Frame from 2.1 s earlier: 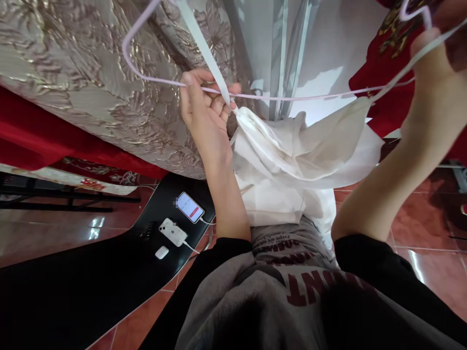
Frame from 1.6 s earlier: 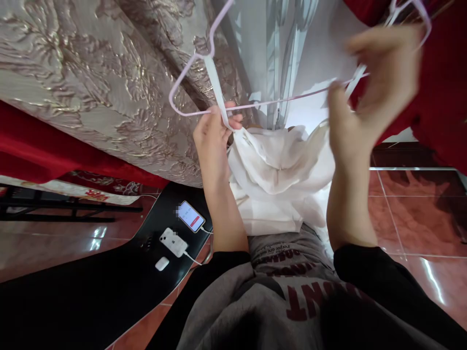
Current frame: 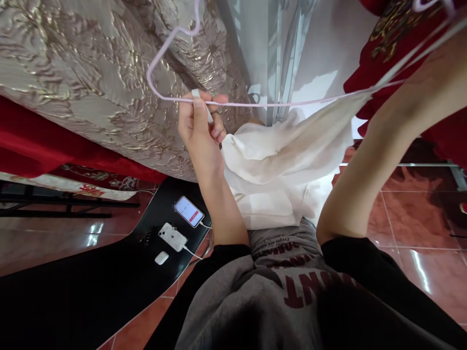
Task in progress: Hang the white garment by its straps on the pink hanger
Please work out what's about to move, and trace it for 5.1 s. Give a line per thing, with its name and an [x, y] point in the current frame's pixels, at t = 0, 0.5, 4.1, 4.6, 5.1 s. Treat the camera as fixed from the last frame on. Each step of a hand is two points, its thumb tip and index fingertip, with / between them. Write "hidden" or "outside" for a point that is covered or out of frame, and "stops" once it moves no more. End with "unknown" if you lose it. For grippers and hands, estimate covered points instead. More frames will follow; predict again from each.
pink plastic hanger: [299, 103] [303, 98] [298, 98] [297, 103] [275, 102]
white garment with straps: [281, 170] [284, 172] [273, 172] [269, 171] [277, 173]
left hand: [197, 98]/[208, 103] [202, 97]/[212, 95] [205, 112]/[226, 118] [128, 96]/[129, 72] [191, 91]/[205, 86]

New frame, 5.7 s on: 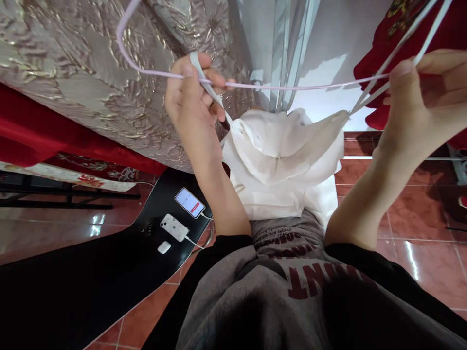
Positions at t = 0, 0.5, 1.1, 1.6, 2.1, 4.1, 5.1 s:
pink plastic hanger: [292, 87] [295, 85] [301, 85] [311, 86] [317, 85] [296, 76] [310, 85]
left hand: [187, 64]/[209, 65] [196, 68]/[217, 68] [194, 79]/[199, 64] [169, 36]/outside unknown

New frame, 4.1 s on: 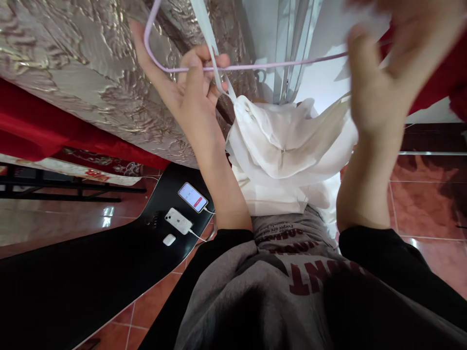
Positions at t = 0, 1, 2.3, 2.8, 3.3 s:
pink plastic hanger: [299, 62] [316, 72] [275, 72] [282, 72] [301, 71]
white garment with straps: [285, 156] hidden [276, 159] [283, 153] [278, 160]
right hand: [341, 30]/[328, 16] [322, 79]/[312, 79] [397, 36]/[389, 33] unknown

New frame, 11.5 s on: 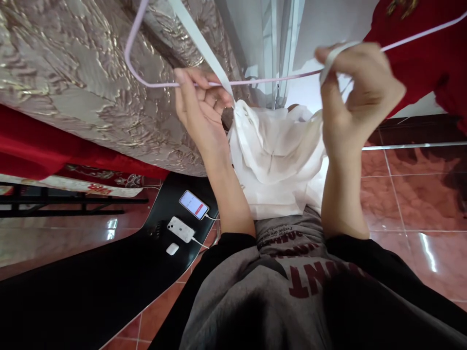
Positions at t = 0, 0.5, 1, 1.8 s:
pink plastic hanger: [296, 77] [284, 81] [292, 81] [300, 78]
left hand: [176, 73]/[202, 89] [165, 71]/[196, 89] [173, 72]/[200, 90] [49, 82]/[113, 37]

